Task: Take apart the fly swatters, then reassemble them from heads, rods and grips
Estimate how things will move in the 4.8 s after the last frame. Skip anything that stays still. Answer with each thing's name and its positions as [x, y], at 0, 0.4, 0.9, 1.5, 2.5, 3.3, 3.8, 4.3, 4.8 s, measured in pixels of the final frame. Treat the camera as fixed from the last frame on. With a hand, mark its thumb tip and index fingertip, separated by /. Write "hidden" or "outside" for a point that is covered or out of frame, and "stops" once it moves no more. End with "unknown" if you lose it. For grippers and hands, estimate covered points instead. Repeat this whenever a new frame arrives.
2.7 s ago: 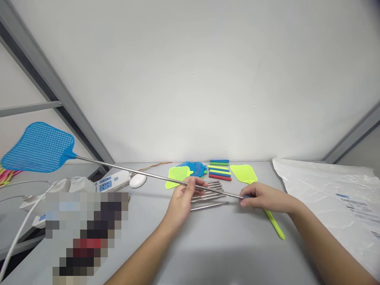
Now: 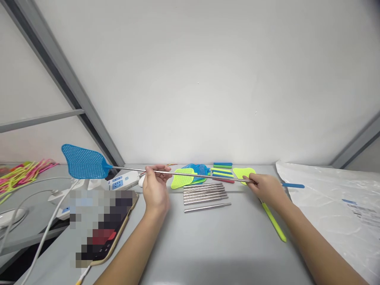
blue fly swatter: [183, 174] [173, 173] [179, 176] [206, 180] [225, 184] [244, 183] [254, 191] [231, 184] [224, 179]
left hand: [148, 167]/[164, 168] [146, 167]/[159, 170] [143, 168]/[158, 171] [173, 175]/[184, 177] [186, 178]/[197, 179] [179, 177]/[183, 183] [195, 182]/[200, 191] [185, 177]/[190, 184] [179, 174]/[185, 181]
right hand: [247, 179]/[255, 188] [248, 178]/[250, 183] [241, 180]/[246, 185] [231, 181]/[230, 182] [227, 185]/[226, 184] [231, 185]/[230, 184] [225, 188]/[225, 187] [226, 184]/[224, 183] [231, 182]/[229, 182]

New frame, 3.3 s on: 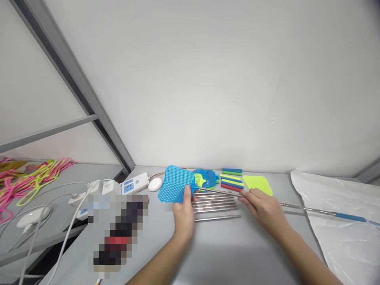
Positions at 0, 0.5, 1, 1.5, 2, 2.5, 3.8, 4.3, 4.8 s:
blue fly swatter: [258, 199] [269, 209] [243, 198] [235, 193] [213, 186] [225, 194] [211, 194] [228, 165] [218, 171]
left hand: [189, 188]/[192, 193] [206, 195]/[210, 202] [195, 189]/[200, 195] [189, 185]/[195, 192] [171, 178]/[178, 178] [186, 186]/[193, 202] unknown
right hand: [243, 198]/[241, 196] [236, 202]/[236, 200] [238, 198]/[235, 195] [243, 196]/[241, 195] [249, 193]/[249, 192] [244, 197]/[247, 201] [232, 206]/[235, 208] [244, 196]/[239, 186] [244, 194]/[239, 191]

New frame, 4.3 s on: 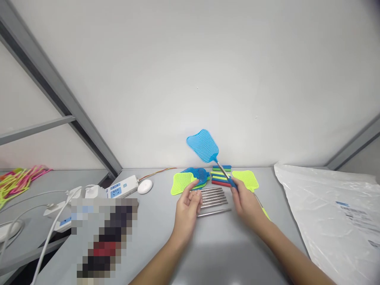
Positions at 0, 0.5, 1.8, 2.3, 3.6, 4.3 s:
blue fly swatter: [217, 162] [208, 169] [264, 194] [258, 190] [254, 191] [253, 188]
left hand: [200, 191]/[200, 185] [186, 185]/[186, 176] [248, 169]/[250, 165] [244, 168]/[245, 168] [207, 198]/[213, 194] [187, 187]/[184, 177]
right hand: [232, 191]/[228, 182] [233, 189]/[228, 186] [281, 224]/[276, 214] [271, 214]/[266, 207] [266, 213]/[265, 210] [260, 209]/[265, 197]

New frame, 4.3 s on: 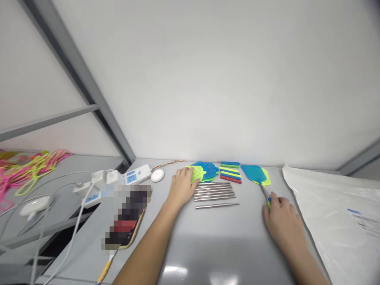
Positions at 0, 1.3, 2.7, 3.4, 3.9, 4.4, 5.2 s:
neon yellow swatter head: [195, 173] [217, 208] [225, 223] [212, 194] [208, 192] [206, 191] [187, 197]
telescopic metal rod: [217, 206] [268, 190] [256, 189] [260, 190] [255, 191] [252, 191] [232, 196]
left hand: [197, 178]/[195, 169] [215, 183]/[215, 189] [230, 196]/[227, 202] [203, 173]/[215, 179] [210, 177]/[212, 178] [209, 177]/[211, 180] [226, 196]/[220, 199]
right hand: [267, 205]/[273, 195] [272, 189]/[268, 191] [264, 183]/[260, 189] [261, 185]/[261, 189] [254, 187]/[254, 189] [250, 188]/[249, 190] [236, 192]/[233, 196]

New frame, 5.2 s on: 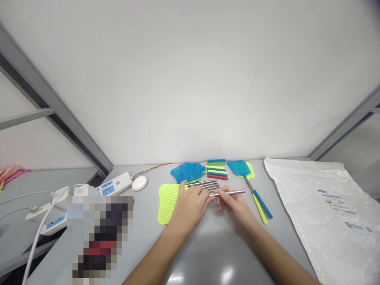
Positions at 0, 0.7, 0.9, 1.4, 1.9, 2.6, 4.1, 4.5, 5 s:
neon yellow swatter head: [172, 203] [164, 195] [168, 198] [167, 199] [157, 195] [163, 192] [175, 190] [188, 167] [178, 172]
telescopic metal rod: [221, 194] [208, 197] [213, 202] [213, 201] [204, 184] [211, 190] [210, 204] [215, 189] [202, 203]
neon yellow grip: [216, 167] [216, 167] [216, 167] [216, 166] [240, 179] [249, 194] [227, 211] [236, 206] [218, 222]
left hand: [212, 196]/[207, 200] [204, 196]/[199, 200] [208, 200]/[203, 204] [208, 200]/[203, 205] [196, 186]/[194, 190] [202, 191]/[200, 194] [213, 203]/[212, 208] [214, 201]/[220, 215] [193, 185]/[202, 197]
right hand: [221, 191]/[219, 195] [227, 173]/[226, 177] [223, 166]/[222, 168] [226, 166]/[226, 168] [252, 183]/[249, 181] [264, 196]/[259, 193] [233, 214]/[226, 212] [239, 211]/[234, 208] [217, 228]/[216, 227]

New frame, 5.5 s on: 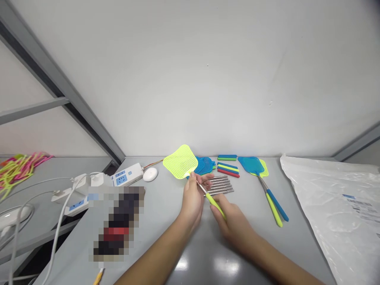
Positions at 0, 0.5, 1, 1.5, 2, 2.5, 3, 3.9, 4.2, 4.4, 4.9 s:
neon yellow swatter head: [180, 162] [191, 159] [207, 165] [179, 155] [185, 145] [154, 141] [171, 136] [123, 136] [107, 141] [109, 139] [63, 143]
telescopic metal rod: [201, 188] [209, 191] [219, 199] [199, 193] [205, 191] [191, 189] [202, 184] [185, 181] [181, 178] [182, 174] [177, 175]
neon yellow grip: [215, 205] [221, 210] [229, 239] [231, 252] [229, 248] [238, 253] [247, 258] hidden hidden hidden hidden
left hand: [194, 172]/[201, 184] [188, 171]/[204, 170] [212, 181]/[221, 187] [187, 168]/[195, 172] [203, 176]/[211, 187] [178, 165]/[188, 173] [203, 177]/[208, 189] [181, 173]/[189, 182] [177, 172]/[189, 177] [195, 178]/[208, 183] [172, 170]/[185, 174]
right hand: [215, 208]/[211, 207] [216, 207]/[212, 213] [216, 205]/[214, 213] [207, 208]/[214, 224] [211, 206]/[215, 223] [209, 215]/[217, 232] [214, 200]/[216, 215] [217, 206]/[225, 219] [224, 200]/[231, 212] [227, 197]/[233, 209] [244, 196]/[246, 204]

